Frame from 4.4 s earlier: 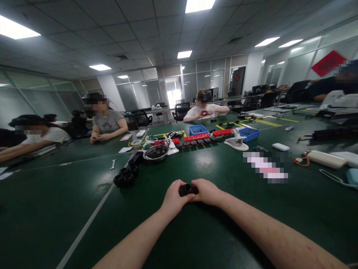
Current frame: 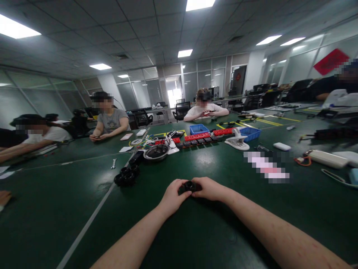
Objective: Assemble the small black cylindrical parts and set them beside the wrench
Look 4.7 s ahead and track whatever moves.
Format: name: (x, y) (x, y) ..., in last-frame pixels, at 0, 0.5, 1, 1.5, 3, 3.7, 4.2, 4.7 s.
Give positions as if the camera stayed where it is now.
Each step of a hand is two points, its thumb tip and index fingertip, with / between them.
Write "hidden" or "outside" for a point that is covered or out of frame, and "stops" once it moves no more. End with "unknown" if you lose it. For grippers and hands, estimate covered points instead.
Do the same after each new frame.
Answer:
black cylindrical part: (188, 187) (188, 187) (188, 189) (186, 190) (184, 187) (122, 197) (119, 193) (122, 189)
black cylindrical part: (194, 188) (193, 188) (194, 189) (192, 188) (199, 179) (198, 176) (199, 182) (178, 202)
left hand: (190, 192)/(191, 184) (190, 192)/(190, 184) (191, 195)/(189, 188) (193, 198)/(189, 182) (188, 192)/(185, 187) (128, 199)/(124, 200) (124, 193)/(119, 190) (160, 208)/(158, 188)
right hand: (193, 196)/(192, 189) (190, 198)/(192, 188) (192, 199)/(194, 191) (189, 188)/(192, 179) (194, 181)/(195, 176) (194, 178)/(193, 174) (197, 177)/(200, 171) (182, 210)/(177, 194)

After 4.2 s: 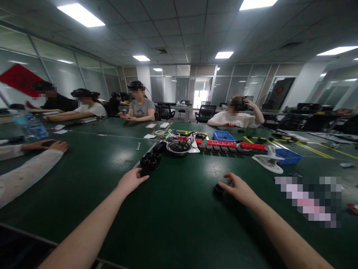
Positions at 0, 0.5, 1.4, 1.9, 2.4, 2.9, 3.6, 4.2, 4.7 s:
black cylindrical part: (219, 189) (196, 200) (139, 160) (141, 165) (141, 163) (143, 162) (146, 160) stops
black cylindrical part: hidden hidden hidden hidden hidden (159, 152) (193, 163) (213, 185) (212, 188)
left hand: (148, 175)/(143, 170) (182, 200)/(181, 181) (146, 160)/(142, 153) (148, 165)/(142, 161) (150, 164)/(143, 157) (163, 156)/(159, 151) (196, 168)/(192, 163) (218, 191)/(219, 182) (214, 192)/(217, 178)
right hand: (220, 184)/(223, 179) (200, 209)/(197, 193) (205, 198)/(202, 190) (205, 198)/(202, 193) (205, 199)/(203, 194) (206, 200)/(203, 195) (218, 182)/(215, 177) (222, 188)/(215, 181) (214, 199)/(210, 186)

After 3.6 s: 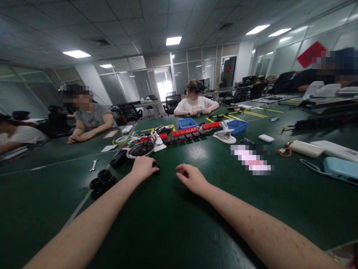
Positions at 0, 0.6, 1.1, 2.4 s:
black cylindrical part: (154, 164) (175, 180) stops
left hand: (159, 168)/(154, 164) (178, 186)/(178, 176) (176, 188)/(176, 172) (178, 187)/(178, 175)
right hand: (178, 176)/(176, 171) (185, 178)/(178, 174) (179, 194)/(174, 181) (174, 194)/(174, 182)

